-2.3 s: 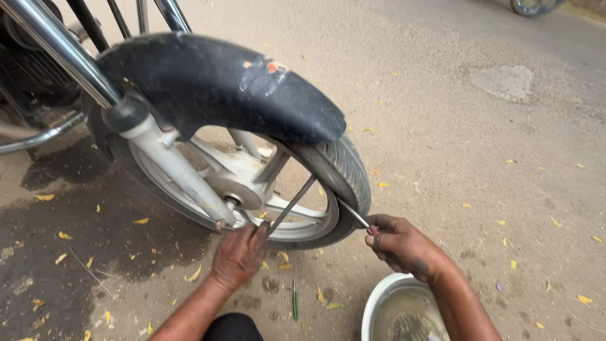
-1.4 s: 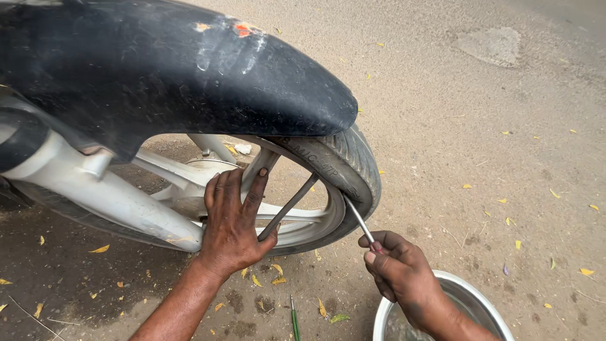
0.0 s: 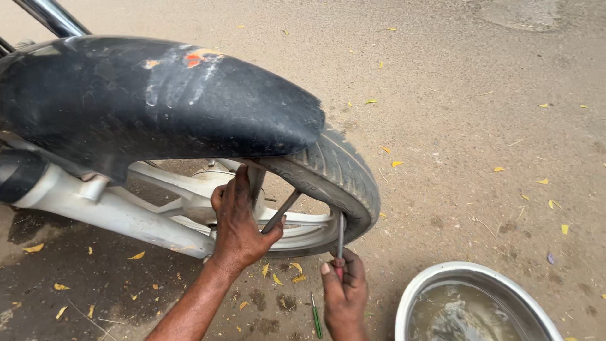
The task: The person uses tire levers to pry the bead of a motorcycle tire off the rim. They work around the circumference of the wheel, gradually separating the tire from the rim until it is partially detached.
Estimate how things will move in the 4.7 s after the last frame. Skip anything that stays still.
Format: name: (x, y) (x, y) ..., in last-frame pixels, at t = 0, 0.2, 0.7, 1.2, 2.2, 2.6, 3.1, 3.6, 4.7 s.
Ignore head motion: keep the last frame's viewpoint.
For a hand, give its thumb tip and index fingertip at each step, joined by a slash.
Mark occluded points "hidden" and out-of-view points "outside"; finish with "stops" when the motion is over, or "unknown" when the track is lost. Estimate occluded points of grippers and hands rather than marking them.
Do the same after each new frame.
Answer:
red-handled screwdriver: (340, 256) (311, 232) (334, 227) (360, 213) (382, 250) (371, 287) (387, 266) (390, 262) (377, 272)
brown-handled metal tire lever: (275, 220) (267, 209) (278, 192) (276, 190) (286, 192) (282, 204) (281, 205) (281, 206) (263, 215)
left hand: (279, 221)/(239, 164) (275, 214)/(238, 160) (277, 193)/(238, 158) (275, 190)/(246, 161) (286, 198)/(257, 162) (285, 210)/(259, 174) (288, 212)/(255, 175) (291, 209)/(254, 173) (278, 218)/(245, 179)
right hand: (322, 265)/(331, 252) (297, 230)/(312, 223) (318, 229)/(331, 219) (360, 217)/(366, 208) (387, 261)/(387, 269) (374, 297)/(374, 287) (387, 279)/(385, 267) (386, 263)/(384, 247) (377, 278)/(370, 268)

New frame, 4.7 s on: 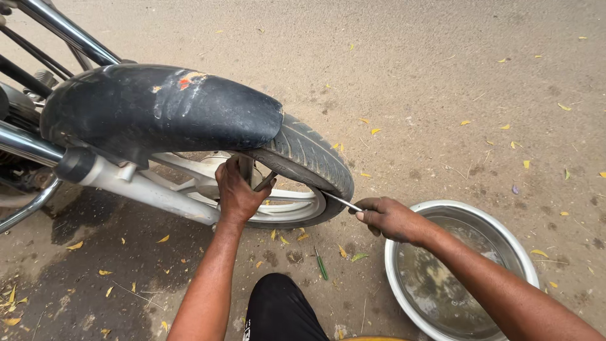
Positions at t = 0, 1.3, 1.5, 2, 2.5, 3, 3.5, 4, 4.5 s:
red-handled screwdriver: (358, 209) (369, 223) (375, 214) (370, 199) (363, 197) (376, 199) (368, 207) (367, 204) (364, 197)
brown-handled metal tire lever: (260, 186) (268, 195) (271, 206) (268, 190) (279, 173) (278, 176) (262, 187) stops
motorcycle front wheel with black tire: (213, 182) (213, 182) (213, 182) (213, 182) (213, 182) (213, 182) (227, 183) (230, 180) (232, 177)
left hand: (273, 183)/(239, 153) (285, 195)/(245, 162) (289, 207)/(261, 182) (284, 186)/(237, 157) (288, 170)/(246, 150) (289, 178)/(250, 146) (347, 205)/(317, 178) (355, 194)/(339, 182) (356, 183)/(336, 164)
right hand: (357, 212)/(354, 209) (371, 229)/(369, 223) (380, 215)/(373, 212) (372, 205)/(370, 203) (357, 207)/(361, 194) (371, 206)/(374, 198) (370, 215)/(371, 209) (366, 210)/(365, 204) (365, 195)/(365, 190)

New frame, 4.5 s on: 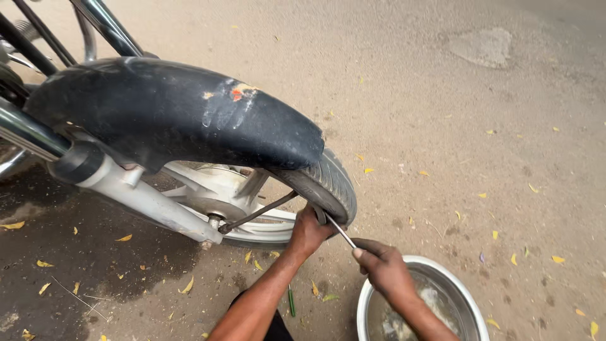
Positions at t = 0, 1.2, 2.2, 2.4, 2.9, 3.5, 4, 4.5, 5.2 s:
red-handled screwdriver: (352, 245) (360, 268) (348, 247) (349, 252) (322, 257) (301, 261) (295, 283) (293, 270) (279, 200)
brown-handled metal tire lever: (258, 213) (261, 236) (269, 214) (266, 215) (267, 206) (274, 212) hidden hidden (266, 167)
left hand: (346, 227)/(329, 202) (278, 235)/(250, 184) (279, 204)/(250, 173) (277, 212)/(252, 178) (279, 206)/(246, 168) (284, 213)/(255, 174) (293, 238)/(278, 209) (283, 230)/(263, 189) (273, 170)/(235, 147)
right hand: (355, 245)/(354, 238) (361, 280)/(353, 255) (345, 258)/(337, 254) (345, 267)/(340, 266) (312, 266)/(310, 261) (287, 261)/(286, 272) (280, 280)/(279, 299) (278, 264)/(272, 282) (268, 195)/(264, 202)

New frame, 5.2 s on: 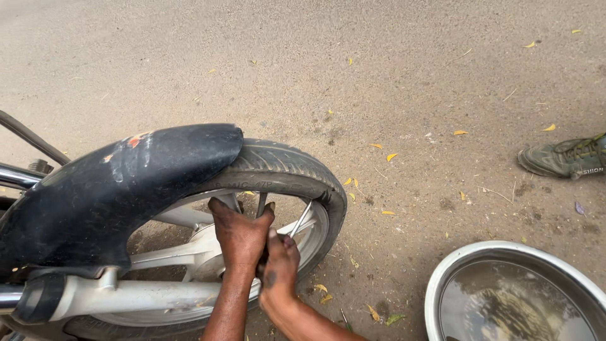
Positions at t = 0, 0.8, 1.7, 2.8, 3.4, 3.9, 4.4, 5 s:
red-handled screwdriver: (292, 233) (328, 214) (409, 156) (403, 180) (406, 193) (390, 183) (527, 308) (371, 285)
brown-handled metal tire lever: (260, 208) (265, 199) (265, 218) (315, 243) (314, 264) (308, 314) (297, 309) (297, 309)
motorcycle front wheel with black tire: (204, 251) (204, 251) (204, 251) (215, 260) (213, 268) (224, 266) (234, 259) (225, 263)
left hand: (270, 208)/(225, 200) (275, 203)/(220, 190) (278, 224)/(243, 208) (326, 246)/(323, 238) (335, 271)/(338, 274) (344, 295)/(324, 290) (365, 259)/(344, 246) (316, 259)/(316, 249)
right hand: (277, 232)/(278, 240) (312, 216)/(324, 211) (374, 167)/(376, 163) (368, 204)/(369, 197) (376, 207)/(373, 208) (376, 205)/(373, 209) (531, 315)/(547, 319) (387, 307)/(395, 295)

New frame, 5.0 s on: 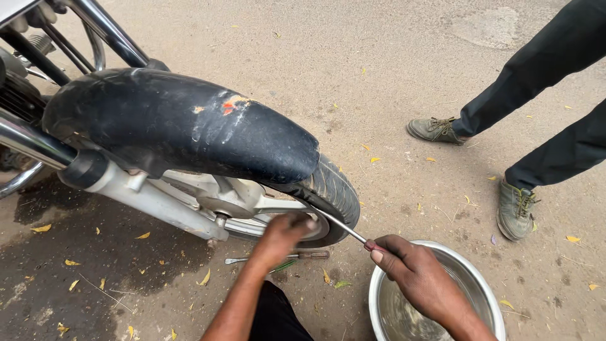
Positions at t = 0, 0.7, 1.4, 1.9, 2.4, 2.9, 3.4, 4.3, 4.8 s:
red-handled screwdriver: (360, 238) (353, 215) (358, 212) (346, 223) (335, 214) (320, 216) (304, 200) (293, 186) (282, 198)
left hand: (310, 215)/(306, 210) (229, 170)/(244, 141) (238, 148)/(252, 123) (243, 148)/(257, 125) (238, 142)/(252, 110) (226, 143)/(243, 108) (222, 141)/(250, 105) (223, 142)/(264, 121) (225, 140)/(268, 123)
right hand: (372, 252)/(373, 250) (359, 230)/(356, 217) (356, 221)/(354, 212) (348, 233)/(342, 228) (332, 227)/(332, 217) (315, 231)/(320, 215) (293, 207)/(298, 201) (273, 204)/(278, 204) (270, 213)/(273, 201)

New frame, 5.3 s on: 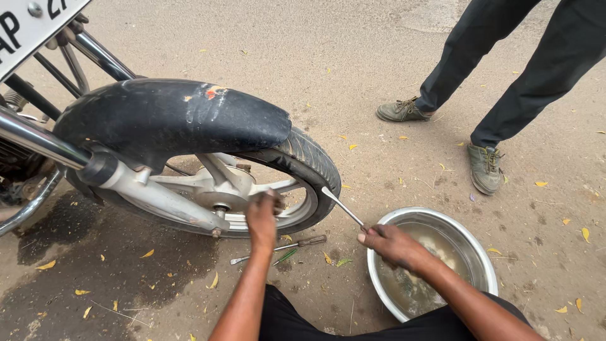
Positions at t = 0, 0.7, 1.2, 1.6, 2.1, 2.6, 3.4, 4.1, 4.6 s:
red-handled screwdriver: (360, 224) (340, 213) (341, 209) (347, 216) (345, 239) (342, 239) (347, 208) (342, 215) (328, 223)
motorcycle front wheel with black tire: (223, 191) (224, 197) (224, 199) (223, 198) (224, 218) (223, 216) (224, 206) (229, 211) (229, 208)
left hand: (278, 190)/(279, 190) (333, 206)/(326, 199) (338, 203)/(334, 201) (304, 218)/(298, 193) (303, 223)/(302, 206) (307, 202)/(309, 189) (314, 199)/(313, 191) (315, 187)/(313, 179) (320, 195)/(319, 187)
right hand: (360, 238)/(366, 239) (349, 226)/(346, 216) (330, 208)/(331, 201) (357, 229)/(350, 218) (349, 249)/(347, 238) (340, 247)/(337, 237) (351, 210)/(350, 219) (340, 216)/(341, 221) (321, 233)/(328, 221)

